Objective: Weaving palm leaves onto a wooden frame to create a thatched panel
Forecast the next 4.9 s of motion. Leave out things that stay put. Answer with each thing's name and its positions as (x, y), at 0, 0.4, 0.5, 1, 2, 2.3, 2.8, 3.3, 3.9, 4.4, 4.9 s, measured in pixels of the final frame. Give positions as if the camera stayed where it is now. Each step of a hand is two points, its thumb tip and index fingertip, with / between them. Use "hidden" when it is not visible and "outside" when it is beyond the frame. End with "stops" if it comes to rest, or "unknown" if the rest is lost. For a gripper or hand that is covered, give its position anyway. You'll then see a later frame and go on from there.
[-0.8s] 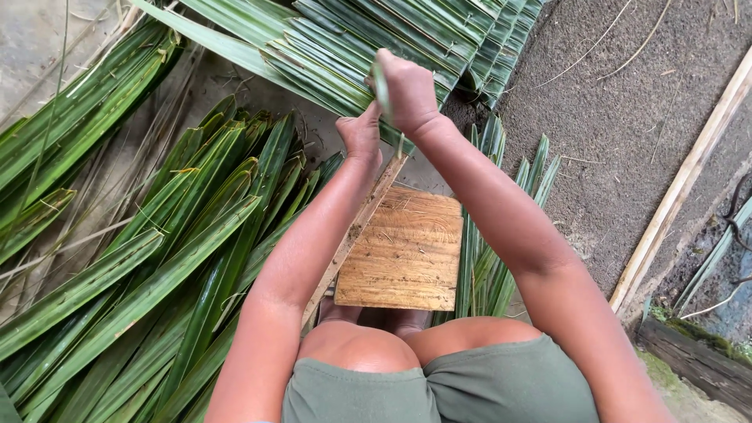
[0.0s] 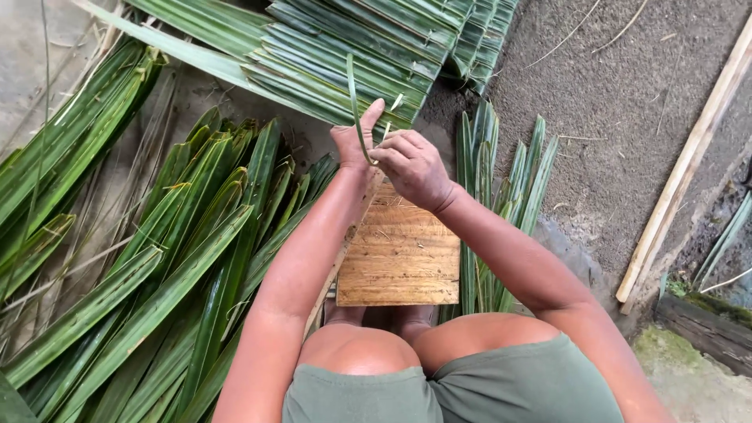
thin palm stitching strip: (356, 112) (376, 128) (372, 114) (361, 137) (409, 103) stops
long narrow green palm leaf: hidden hidden hidden hidden (555, 232) (455, 242) (460, 252) (463, 241) (461, 226) (456, 230) (432, 210)
long broad green palm leaf: hidden hidden hidden hidden (537, 218) (537, 218) (537, 218) (526, 211) (512, 221) (484, 223) (487, 224)
left hand: (379, 107)/(369, 128) (386, 106)/(375, 118) (382, 105)/(370, 117) (369, 123)/(386, 142) (391, 169)/(392, 156) (477, 247)/(480, 221) (458, 221)/(459, 219) (461, 216)/(463, 209) (466, 217)/(464, 209) (470, 221)/(464, 216) (475, 222)/(468, 217)
right hand: (375, 156)/(375, 155) (371, 144)/(368, 178) (374, 154)/(372, 193) (372, 213)/(377, 171) (541, 281)/(544, 271) (485, 304)/(484, 295) (507, 246)/(527, 244) (506, 234)/(521, 229) (505, 251)/(509, 243) (480, 261)/(481, 254) (478, 259)/(482, 253)

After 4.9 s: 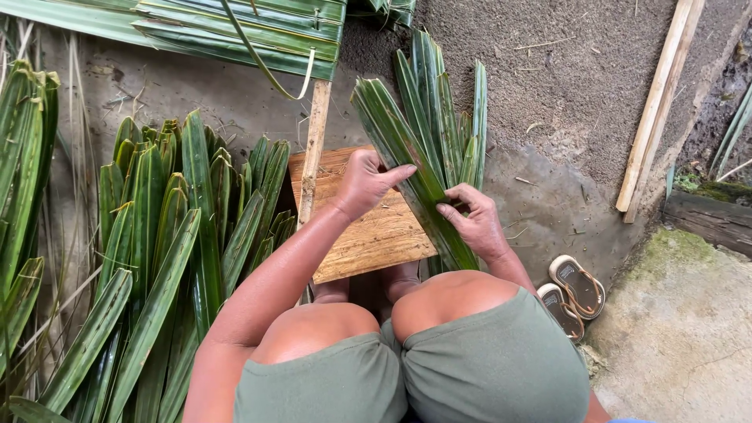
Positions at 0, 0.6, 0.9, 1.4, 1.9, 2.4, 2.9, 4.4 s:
long narrow green palm leaf: (377, 166) (335, 147) (333, 127) (335, 123) (337, 122) (337, 124) (334, 120) (247, 107)
long broad green palm leaf: (418, 170) (308, 125) (301, 102) (306, 102) (308, 104) (312, 107) (318, 107) (230, 82)
left hand: (418, 169)/(412, 166) (264, 113)/(261, 114) (256, 93)/(254, 96) (263, 86)/(260, 90) (317, 96)/(310, 105) (319, 97)/(311, 105) (316, 97)/(307, 105) (141, 77)/(139, 109)
right hand: (439, 206)/(442, 199) (340, 143)/(345, 133) (336, 117)/(344, 110) (338, 114)/(348, 108) (336, 109)/(344, 102) (338, 110)/(346, 103) (352, 134)/(357, 106) (324, 101)/(324, 98)

